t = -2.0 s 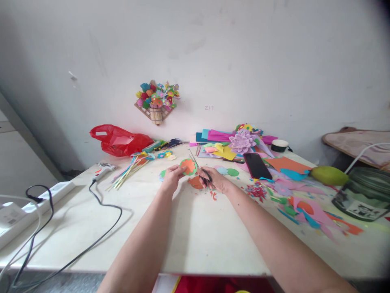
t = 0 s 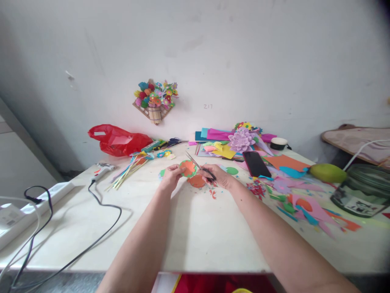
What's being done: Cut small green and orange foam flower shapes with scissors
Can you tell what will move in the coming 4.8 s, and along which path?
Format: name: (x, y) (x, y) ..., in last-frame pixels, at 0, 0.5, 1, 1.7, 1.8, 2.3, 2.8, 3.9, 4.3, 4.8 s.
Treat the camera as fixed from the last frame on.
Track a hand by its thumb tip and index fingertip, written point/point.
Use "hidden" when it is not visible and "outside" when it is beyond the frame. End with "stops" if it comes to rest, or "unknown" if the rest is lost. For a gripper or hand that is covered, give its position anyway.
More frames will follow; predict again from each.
black-handled scissors: (202, 168) (202, 168) (202, 168) (202, 168) (202, 168) (203, 168) (203, 170) (204, 181) stops
left hand: (186, 169)/(181, 172) (186, 169)/(181, 172) (186, 169)/(181, 172) (186, 169)/(181, 172) (186, 170)/(181, 172) (186, 170)/(182, 172) (187, 168)/(183, 171) (191, 169)/(189, 172) (194, 170)/(192, 174) (196, 169)/(195, 172)

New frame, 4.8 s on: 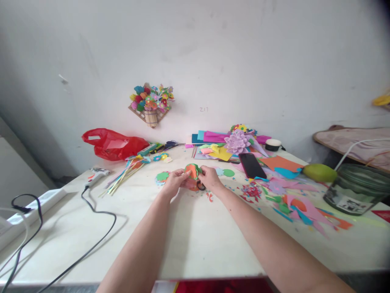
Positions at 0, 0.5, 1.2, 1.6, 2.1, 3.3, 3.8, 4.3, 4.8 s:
black-handled scissors: (200, 185) (200, 185) (200, 185) (200, 185) (200, 185) (200, 177) (201, 173) (205, 166) (202, 166)
orange foam flower with green backing: (192, 172) (193, 172) (194, 171) (198, 168) (197, 168) (182, 167) (181, 167) (185, 170) (190, 171)
green foam flower cutout: hidden hidden hidden (194, 173) (190, 182) stops
left hand: (192, 172)/(191, 175) (193, 172)/(191, 176) (194, 172)/(188, 177) (195, 175)/(191, 178) (190, 167)/(189, 175) (183, 167)/(181, 170) (182, 168)/(179, 170) (186, 169)/(184, 171) (192, 172)/(188, 176)
right hand: (198, 174)/(201, 176) (200, 173)/(200, 167) (197, 166)/(196, 170) (201, 166)/(206, 173) (197, 166)/(202, 172) (202, 184)/(203, 180) (209, 178)/(206, 175) (199, 169)/(201, 166) (195, 171)/(200, 165)

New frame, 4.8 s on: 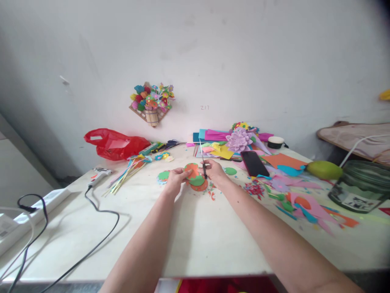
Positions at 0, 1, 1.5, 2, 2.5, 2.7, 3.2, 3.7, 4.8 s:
black-handled scissors: (204, 164) (202, 165) (202, 168) (197, 168) (195, 170) stops
left hand: (193, 171)/(189, 175) (193, 171)/(193, 173) (189, 169)/(188, 169) (187, 167)/(187, 168) stops
right hand: (196, 169)/(201, 163) (198, 172)/(200, 164) (195, 170)/(198, 167) (195, 170)/(197, 174) (193, 172)/(194, 177) stops

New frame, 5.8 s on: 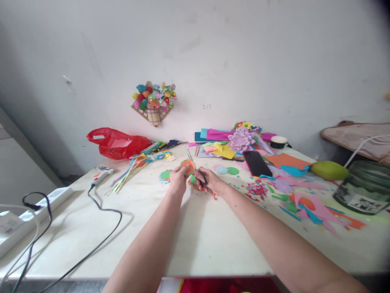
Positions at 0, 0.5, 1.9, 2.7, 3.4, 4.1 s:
black-handled scissors: (197, 170) (197, 169) (207, 163) (198, 169) stops
right hand: (193, 174)/(195, 177) (193, 173)/(195, 175) (199, 167)/(203, 163) (195, 171)/(197, 177) (194, 173)/(197, 179) (193, 174)/(198, 179)

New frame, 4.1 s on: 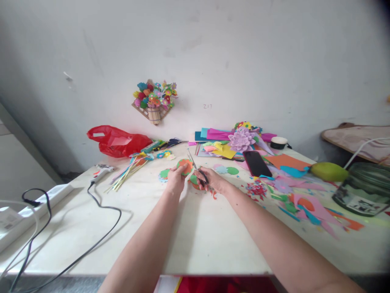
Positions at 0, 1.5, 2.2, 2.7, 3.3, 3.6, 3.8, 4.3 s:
right hand: (192, 173)/(197, 178) (193, 175)/(198, 178) (194, 175)/(198, 178) (196, 177)/(198, 178) (201, 178)/(198, 180) (202, 178)/(198, 180) stops

